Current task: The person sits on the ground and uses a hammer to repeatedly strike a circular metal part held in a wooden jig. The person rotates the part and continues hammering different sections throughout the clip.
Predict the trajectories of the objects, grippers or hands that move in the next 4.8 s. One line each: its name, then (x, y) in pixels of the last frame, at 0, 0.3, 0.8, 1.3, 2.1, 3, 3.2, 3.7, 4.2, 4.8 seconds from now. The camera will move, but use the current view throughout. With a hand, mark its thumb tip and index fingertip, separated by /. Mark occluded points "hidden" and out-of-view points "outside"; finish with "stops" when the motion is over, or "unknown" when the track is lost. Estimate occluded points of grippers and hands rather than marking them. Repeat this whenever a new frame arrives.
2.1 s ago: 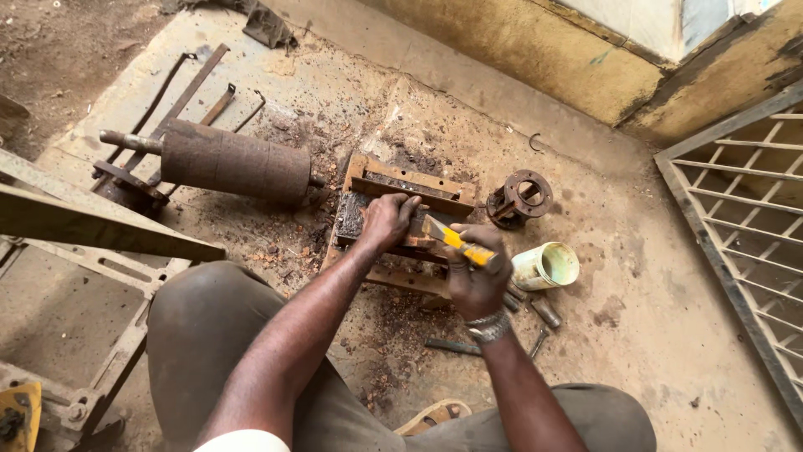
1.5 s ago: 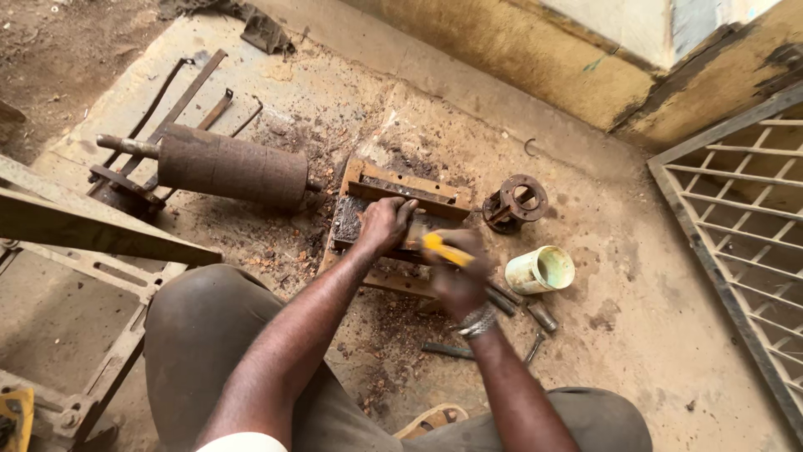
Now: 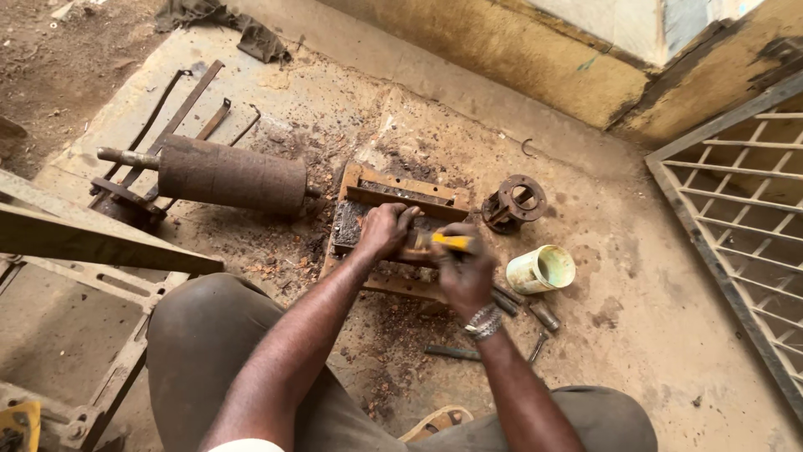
yellow-handled chisel: (448, 241) (448, 244) (468, 240) (482, 251) (468, 256) (469, 247) (438, 242) (442, 238) (454, 234) (442, 233)
rusty ring-shaped metal housing: (415, 235) (408, 226) (420, 217) (411, 223) (400, 222) (394, 238) (393, 240) (399, 230) stops
left hand: (414, 206)/(409, 223) (425, 211)/(423, 203) (440, 231)/(417, 212) (410, 242)/(407, 217) (410, 242)/(390, 208) (379, 256)/(389, 217) (375, 255)/(391, 222) (391, 251)/(394, 215) (395, 250)/(394, 212) (396, 249)/(391, 206)
right hand: (433, 239)/(441, 233) (436, 247)/(440, 234) (466, 242)/(469, 232) (480, 249)/(480, 241) (466, 253)/(465, 245) (458, 250)/(468, 241) (426, 238)/(435, 231) (431, 233)/(437, 229) (443, 225)/(452, 221) (432, 233)/(440, 225)

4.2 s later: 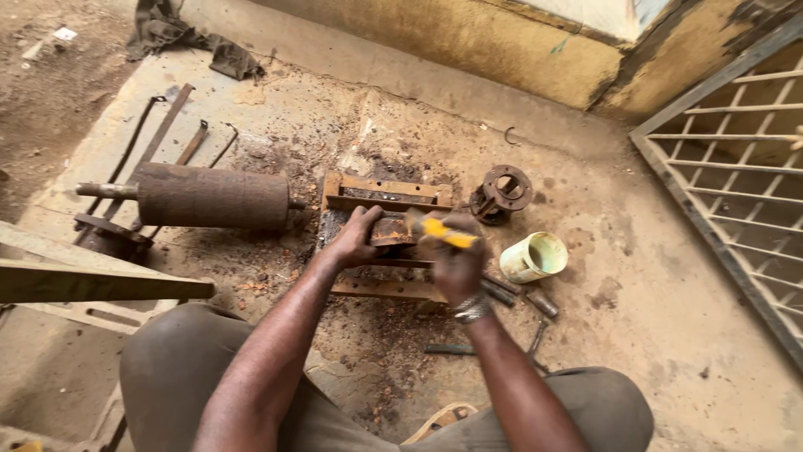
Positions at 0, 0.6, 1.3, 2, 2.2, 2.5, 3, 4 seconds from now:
right hand: (430, 224)/(438, 219) (422, 232)/(429, 223) (435, 223)/(441, 213) (430, 225)/(437, 219) (419, 231)/(425, 222) (419, 229)/(428, 221) (419, 229)/(423, 227) (430, 227)/(441, 220)

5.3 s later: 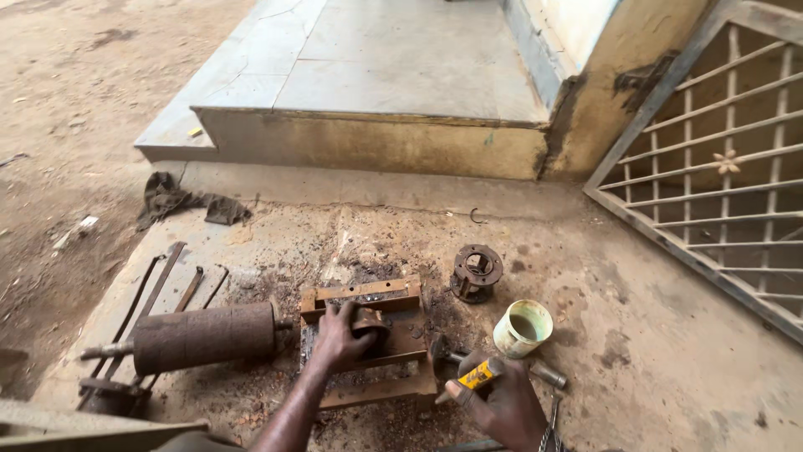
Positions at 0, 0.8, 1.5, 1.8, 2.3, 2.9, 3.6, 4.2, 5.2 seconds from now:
yellow-handled chisel: (470, 379) (469, 323) (451, 318) (444, 322) (448, 317) (441, 315) (412, 326) (413, 326) (434, 313)
rusty ring-shaped metal housing: (369, 329) (366, 315) (371, 328) (379, 326) (389, 329) stops
left hand: (370, 339)/(356, 307) (373, 307)/(349, 299) (387, 339)/(361, 313) (389, 338)/(368, 317) (407, 343)/(375, 321) stops
right hand: (451, 382)/(465, 380) (472, 310)/(464, 311) (437, 319)/(441, 313) (434, 321)/(438, 316) (437, 320)/(446, 309) (421, 315)/(427, 310) (404, 321)/(409, 320) (403, 321)/(409, 318) (421, 313)/(425, 311)

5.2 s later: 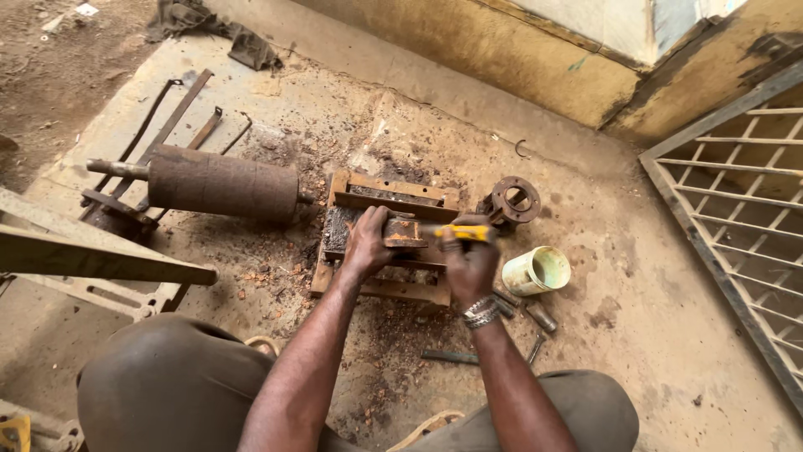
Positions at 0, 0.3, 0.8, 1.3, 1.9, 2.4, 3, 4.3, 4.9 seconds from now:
yellow-handled chisel: (458, 232) (437, 231) (469, 243) (513, 244) (452, 232) (479, 230) (482, 239) (468, 232) (468, 241)
rusty ring-shaped metal housing: (401, 232) (389, 228) (379, 221) (383, 225) (399, 227) (419, 235) stops
left hand: (413, 246)/(389, 225) (401, 242)/(375, 205) (371, 224)/(367, 191) (389, 245)/(373, 209) (400, 241)/(395, 212) (406, 250)/(412, 213) (400, 249)/(409, 219) (398, 244)/(405, 219) (401, 251)/(406, 217)
right hand: (446, 228)/(450, 227) (429, 227)/(437, 223) (464, 240)/(466, 234) (508, 236)/(504, 236) (438, 225)/(447, 220) (457, 227)/(470, 222) (459, 230)/(467, 228) (447, 224)/(456, 223) (444, 228)/(448, 226)

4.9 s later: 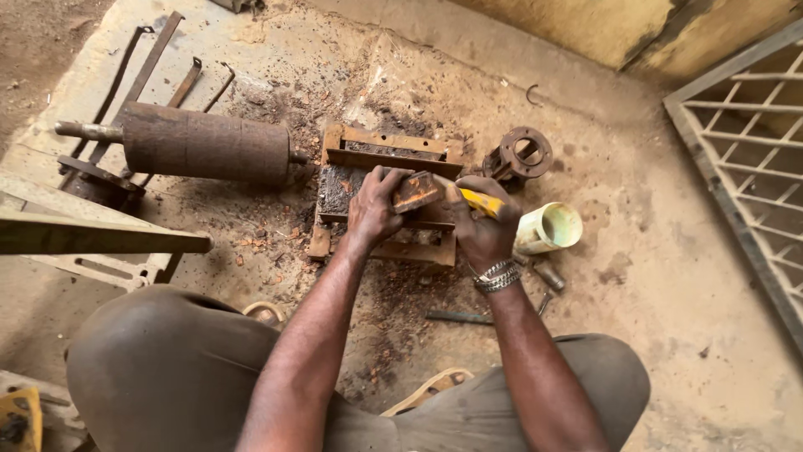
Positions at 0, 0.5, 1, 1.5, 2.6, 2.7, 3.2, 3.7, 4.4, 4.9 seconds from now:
yellow-handled chisel: (474, 198) (457, 201) (440, 202) (476, 197) (474, 196) (451, 197) (484, 186) (515, 210) (492, 203) (490, 199)
rusty ring-shaped metal housing: (415, 192) (412, 191) (420, 193) (421, 191) (420, 193) (420, 191) (404, 196) (380, 183) (397, 199) (400, 203)
left hand: (404, 210)/(408, 173) (404, 209)/(404, 173) (413, 208)/(412, 173) (404, 203)/(414, 173) (402, 206)/(412, 174) (405, 208)/(412, 175) (400, 206)/(397, 175) (386, 197)/(374, 165) (395, 232)/(390, 187) (407, 238)/(403, 189)
right hand: (448, 185)/(453, 183) (433, 191)/(441, 189) (424, 195)/(431, 192) (460, 178)/(463, 176) (441, 192)/(447, 186) (436, 191)/(442, 188) (462, 180)/(462, 178) (510, 196)/(499, 200) (492, 191)/(481, 194) (482, 197)/(479, 193)

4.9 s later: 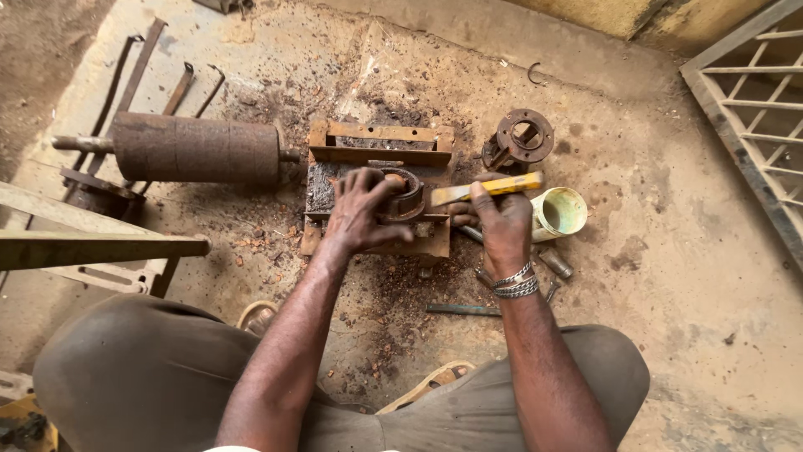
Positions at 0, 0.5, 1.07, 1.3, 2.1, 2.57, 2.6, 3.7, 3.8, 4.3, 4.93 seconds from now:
yellow-handled chisel: (487, 188) (466, 199) (487, 195) (470, 196) (445, 203) (472, 190) (478, 187) (441, 200) (449, 192) (440, 197) (443, 197)
rusty ring-shaped metal housing: (399, 196) (414, 195) (423, 189) (421, 187) (411, 183) (409, 189) (408, 189) (397, 187) (398, 186) (390, 180) (394, 181)
left hand: (408, 231)/(401, 182) (412, 185)/(395, 172) (422, 179)/(397, 164) (420, 176)/(396, 163) (405, 173)/(391, 163) (406, 177)/(387, 169) (407, 178)/(387, 169) (378, 177)/(384, 165) (388, 176)/(380, 163) (400, 182)/(371, 146) (395, 179)/(372, 147)
right hand: (479, 187)/(476, 182) (440, 193)/(449, 192) (454, 190)/(463, 189) (452, 190)/(463, 187) (430, 197)/(445, 193) (465, 185)/(466, 187) (479, 182)/(474, 185) (440, 189)/(448, 198) (441, 187)/(449, 202) (447, 179)/(448, 182) (449, 183)/(453, 182)

